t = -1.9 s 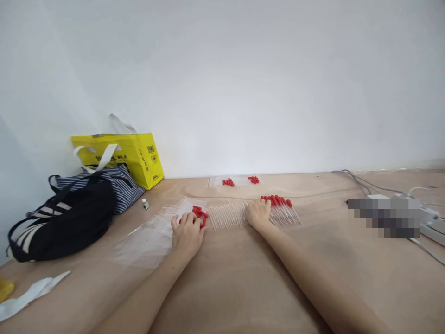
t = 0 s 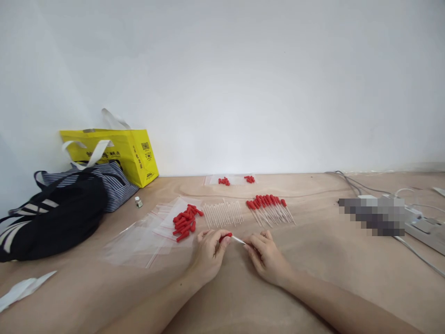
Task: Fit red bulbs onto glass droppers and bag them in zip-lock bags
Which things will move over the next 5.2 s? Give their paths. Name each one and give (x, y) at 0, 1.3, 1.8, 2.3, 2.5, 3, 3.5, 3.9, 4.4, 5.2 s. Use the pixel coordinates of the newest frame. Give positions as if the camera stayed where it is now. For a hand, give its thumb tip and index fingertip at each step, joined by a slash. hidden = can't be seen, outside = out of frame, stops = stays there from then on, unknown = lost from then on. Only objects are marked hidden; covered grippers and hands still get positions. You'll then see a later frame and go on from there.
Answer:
red rubber bulb: (226, 237) (227, 253) (227, 240) (225, 240) (244, 206) (250, 206) hidden hidden hidden hidden
glass dropper tube: (240, 241) (240, 250) (240, 241) (240, 242) (255, 214) (258, 214) hidden hidden hidden hidden
red rubber bulb: hidden hidden hidden hidden hidden hidden hidden hidden (204, 215) (222, 245)
glass dropper tube: hidden hidden hidden hidden hidden hidden hidden (238, 208) (252, 223) (249, 233)
left hand: (229, 238)/(232, 240) (233, 251)/(234, 257) (231, 246)/(232, 243) (226, 242)/(228, 239) (214, 235)/(215, 221) (197, 231)/(196, 225) (194, 227)/(192, 223) (196, 211)/(201, 209) (202, 216)/(206, 217) (222, 248)/(225, 253)
right hand: (248, 248)/(242, 252) (253, 252)/(244, 254) (245, 242)/(239, 245) (247, 243)/(240, 244) (259, 220)/(255, 221) (263, 208)/(263, 209) (240, 207)/(243, 210) (241, 207)/(243, 210) (258, 226)/(255, 230) (255, 237)/(250, 240)

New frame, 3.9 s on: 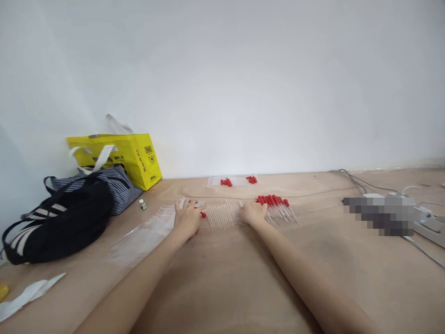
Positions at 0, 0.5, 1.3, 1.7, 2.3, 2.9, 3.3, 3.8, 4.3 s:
red rubber bulb: hidden (207, 216) (225, 246) (228, 240) (228, 241) (229, 250) (229, 249) (225, 246) (245, 203)
glass dropper tube: (241, 209) (255, 223) (253, 234) (244, 242) (242, 243) (240, 249) (239, 248) (240, 247) (256, 212)
left hand: (199, 212)/(204, 211) (205, 217)/(209, 218) (226, 249)/(228, 254) (229, 244)/(233, 236) (232, 243)/(235, 244) (233, 249)/(234, 255) (234, 248)/(233, 254) (230, 247)/(229, 253) (218, 235)/(215, 215)
right hand: (244, 207)/(246, 211) (261, 226)/(258, 230) (259, 237)/(253, 240) (252, 244)/(247, 246) (250, 246)/(245, 249) (251, 250)/(243, 253) (243, 249)/(237, 252) (249, 248)/(245, 253) (260, 217)/(260, 224)

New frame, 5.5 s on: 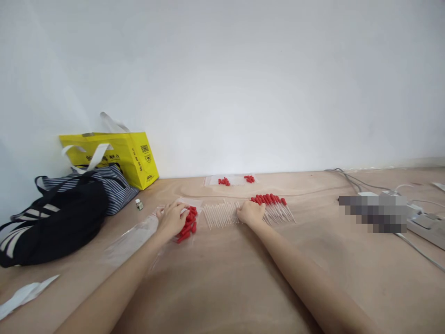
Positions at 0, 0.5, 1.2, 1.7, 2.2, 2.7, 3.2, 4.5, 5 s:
red rubber bulb: hidden hidden (195, 193) (222, 241) (223, 240) (225, 248) (224, 244) (246, 202) (246, 202)
glass dropper tube: (238, 212) (237, 207) (255, 221) (240, 236) (235, 240) (236, 246) (235, 244) hidden hidden
left hand: (187, 210)/(190, 210) (197, 205)/(192, 207) (200, 199)/(200, 193) (224, 243)/(228, 242) (224, 240)/(227, 243) (228, 247)/(230, 253) (229, 245)/(229, 250) (191, 207)/(186, 210) (188, 201)/(185, 204)
right hand: (240, 208)/(244, 211) (240, 207)/(244, 212) (259, 225)/(259, 231) (249, 241)/(237, 237) (248, 246)/(234, 243) (251, 252)/(237, 249) (245, 248)/(235, 247) (240, 210)/(243, 212) (246, 211)/(249, 213)

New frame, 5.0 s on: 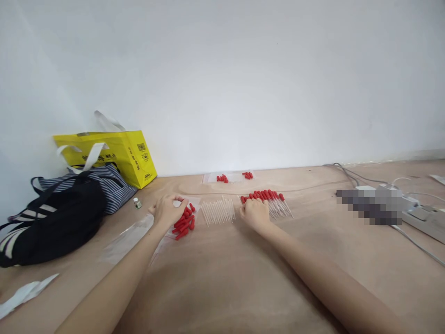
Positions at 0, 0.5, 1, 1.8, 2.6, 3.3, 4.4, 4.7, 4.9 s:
red rubber bulb: (177, 203) (217, 237) (218, 238) (222, 244) (221, 239) (239, 203) hidden hidden hidden
glass dropper tube: (240, 210) (244, 224) (237, 233) (232, 243) (235, 238) (248, 211) hidden hidden hidden
left hand: (185, 200)/(183, 203) (215, 236)/(221, 237) (220, 238)/(222, 242) (224, 244)/(226, 248) (224, 243)/(223, 242) (207, 231)/(205, 219) (193, 226)/(190, 226) (195, 224)/(193, 224) (195, 220)/(195, 223)
right hand: (244, 208)/(247, 209) (258, 231)/(244, 226) (245, 236)/(236, 235) (249, 246)/(236, 247) (239, 240)/(233, 241) (250, 214)/(247, 215) (234, 207)/(239, 209) (233, 207)/(236, 208) (234, 208)/(235, 209)

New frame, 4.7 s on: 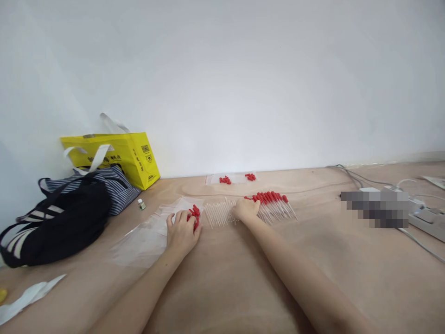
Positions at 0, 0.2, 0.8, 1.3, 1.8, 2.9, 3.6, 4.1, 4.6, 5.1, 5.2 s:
red rubber bulb: hidden hidden (226, 245) (227, 240) (228, 246) (236, 207) hidden hidden (237, 201) stops
glass dropper tube: hidden hidden (254, 223) (242, 241) (239, 245) (247, 216) hidden hidden (242, 213) stops
red rubber bulb: hidden hidden hidden hidden hidden hidden hidden hidden (220, 234) (220, 239) (222, 244)
glass dropper tube: hidden hidden hidden hidden hidden hidden hidden hidden (252, 220) (249, 236) (248, 236)
left hand: (199, 224)/(197, 225) (199, 220)/(199, 224) (225, 246)/(229, 245) (228, 243)/(231, 242) (231, 247)/(232, 249) (211, 229)/(210, 218) (194, 226)/(190, 223) (192, 225)/(187, 230) (215, 236)/(226, 228) (226, 243)/(224, 243) (227, 248)/(225, 246)
right hand: (237, 208)/(239, 209) (237, 209)/(238, 210) (260, 226)/(254, 226) (251, 245)/(239, 242) (256, 249)/(243, 249) (252, 223)/(247, 221) (237, 207)/(241, 209) (235, 209)/(236, 209) (258, 224)/(253, 225) (257, 239)/(249, 239) (257, 239)/(249, 240)

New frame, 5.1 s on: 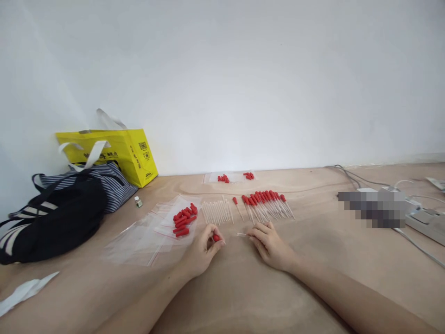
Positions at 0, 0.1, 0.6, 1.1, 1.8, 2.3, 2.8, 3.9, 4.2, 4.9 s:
red rubber bulb: (216, 238) (218, 243) (218, 243) (223, 240) (224, 245) (221, 243) (241, 199) stops
glass dropper tube: (245, 235) (245, 235) (244, 238) (238, 240) (236, 244) (235, 244) hidden hidden (246, 212) (246, 212)
glass dropper tube: hidden hidden hidden hidden hidden hidden hidden (240, 210) (244, 232) (234, 241)
left hand: (223, 242)/(221, 242) (224, 247)/(221, 245) (218, 245)/(222, 247) (226, 243)/(227, 243) (227, 245)/(230, 249) (228, 241)/(228, 244) (194, 231)/(193, 226) (219, 242)/(223, 241) (219, 247)/(223, 240) (224, 240)/(225, 242)
right hand: (253, 238)/(246, 238) (254, 238)/(246, 239) (252, 241)/(246, 242) (246, 244)/(239, 246) (246, 246)/(237, 249) (241, 246)/(236, 246) (243, 206)/(243, 207) (245, 213)/(245, 215) (254, 236)/(246, 237) (246, 247)/(236, 247)

